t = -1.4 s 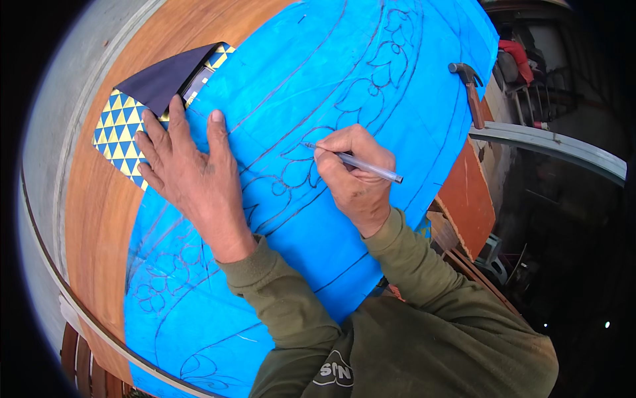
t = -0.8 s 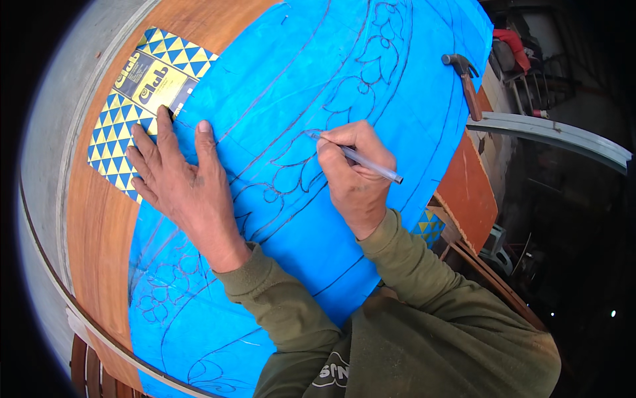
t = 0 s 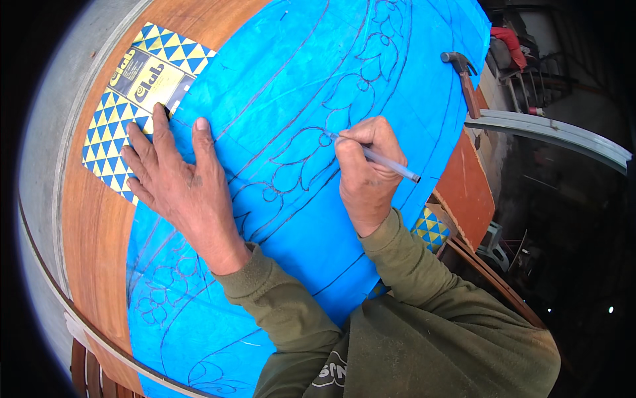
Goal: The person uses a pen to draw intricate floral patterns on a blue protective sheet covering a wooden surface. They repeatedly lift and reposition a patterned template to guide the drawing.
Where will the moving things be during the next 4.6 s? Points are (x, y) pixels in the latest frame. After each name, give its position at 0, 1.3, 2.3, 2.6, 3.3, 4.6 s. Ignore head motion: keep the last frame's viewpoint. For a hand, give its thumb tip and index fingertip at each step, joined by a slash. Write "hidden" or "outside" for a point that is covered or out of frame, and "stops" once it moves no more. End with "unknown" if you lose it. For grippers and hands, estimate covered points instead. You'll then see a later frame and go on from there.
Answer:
clear ballpoint pen: (376, 157) (397, 110) (419, 107) stops
left hand: (204, 121)/(160, 110) (153, 127)/(132, 115) (144, 179)/(133, 166) (146, 179)/(135, 166) (144, 182)/(132, 170) (144, 184)/(131, 172)
right hand: (342, 136)/(346, 142) (382, 96)/(373, 91) (403, 99)/(396, 102) stops

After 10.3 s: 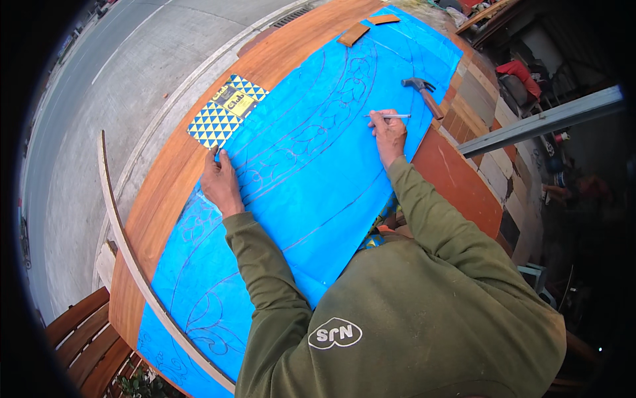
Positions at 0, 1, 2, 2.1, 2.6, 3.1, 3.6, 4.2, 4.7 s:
carbon paper with blue and yellow triangle pattern: (226, 111) (226, 111) (226, 111) (226, 111) (226, 111) (226, 111) (226, 111) (226, 111) (236, 127)
left hand: (223, 152)/(216, 149) (214, 153)/(210, 147) (215, 153)/(209, 149) (216, 153)/(210, 150) (214, 154)/(209, 149) (216, 153)/(210, 150) (203, 156)/(204, 151) (257, 153)/(249, 153) (243, 144)/(226, 140)

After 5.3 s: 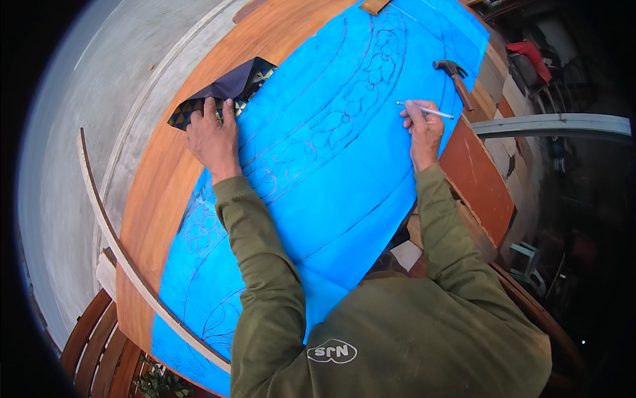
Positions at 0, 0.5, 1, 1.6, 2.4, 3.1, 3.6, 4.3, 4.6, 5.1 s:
clear ballpoint pen: (425, 109) (428, 114) (398, 128) (346, 134) (353, 137) (361, 133) (367, 130) (369, 133) (374, 134) (371, 123)
left hand: (228, 103)/(211, 98) (220, 103)/(205, 100) (231, 104)/(220, 83) stops
right hand: (410, 102)/(410, 106) (413, 106)/(414, 105) (381, 123)/(382, 121) (327, 134)/(330, 135) (331, 131)/(335, 134) (342, 124)/(344, 125) (347, 122)/(349, 123) (348, 121)/(351, 123) (353, 120)/(357, 123) (354, 115)/(355, 118)

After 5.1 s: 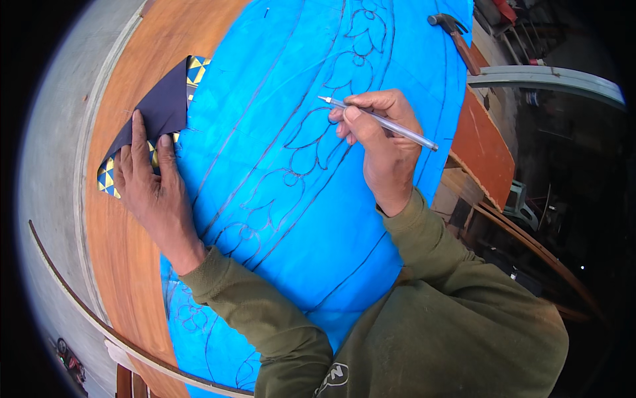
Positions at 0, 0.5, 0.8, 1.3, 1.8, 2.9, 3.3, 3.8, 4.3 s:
clear ballpoint pen: (380, 122) (342, 150) (346, 153) (356, 155) (371, 153) (382, 141) (379, 146) (371, 158) (383, 160)
right hand: (350, 113)/(353, 116) (310, 151)/(314, 153) (315, 149)/(317, 152) (325, 153)/(326, 153) (336, 145)/(341, 147) (349, 129)/(353, 131) (346, 138)/(349, 140) (340, 159)/(342, 160) (349, 164)/(352, 167)

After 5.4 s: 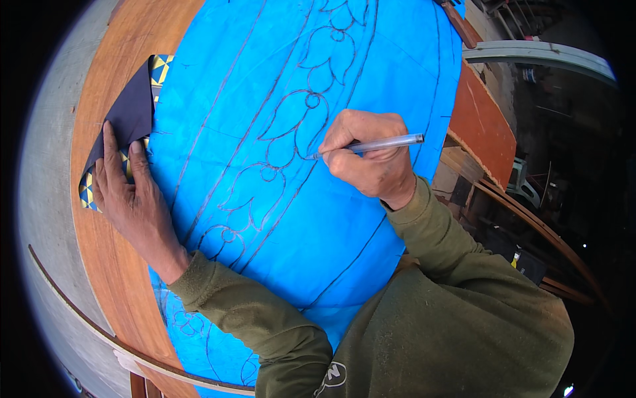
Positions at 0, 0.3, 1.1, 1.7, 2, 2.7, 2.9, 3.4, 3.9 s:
clear ballpoint pen: (365, 147) (367, 146) (369, 143) (376, 140) (382, 133) (380, 118) (374, 115) (397, 102) (345, 143)
left hand: (136, 142)/(112, 124) (135, 142)/(111, 125) (135, 140)/(111, 125) (135, 141)/(111, 124) (134, 146)/(109, 131) (136, 142)/(111, 126) (136, 140)/(111, 124) (137, 139)/(108, 123) (130, 144)/(84, 129)
right hand: (331, 152)/(336, 156) (333, 147)/(336, 151) (335, 144)/(337, 149) (339, 134)/(342, 140) (345, 121)/(348, 128) (344, 106)/(344, 106) (340, 102)/(342, 103) (369, 89)/(368, 84) (301, 142)/(304, 143)

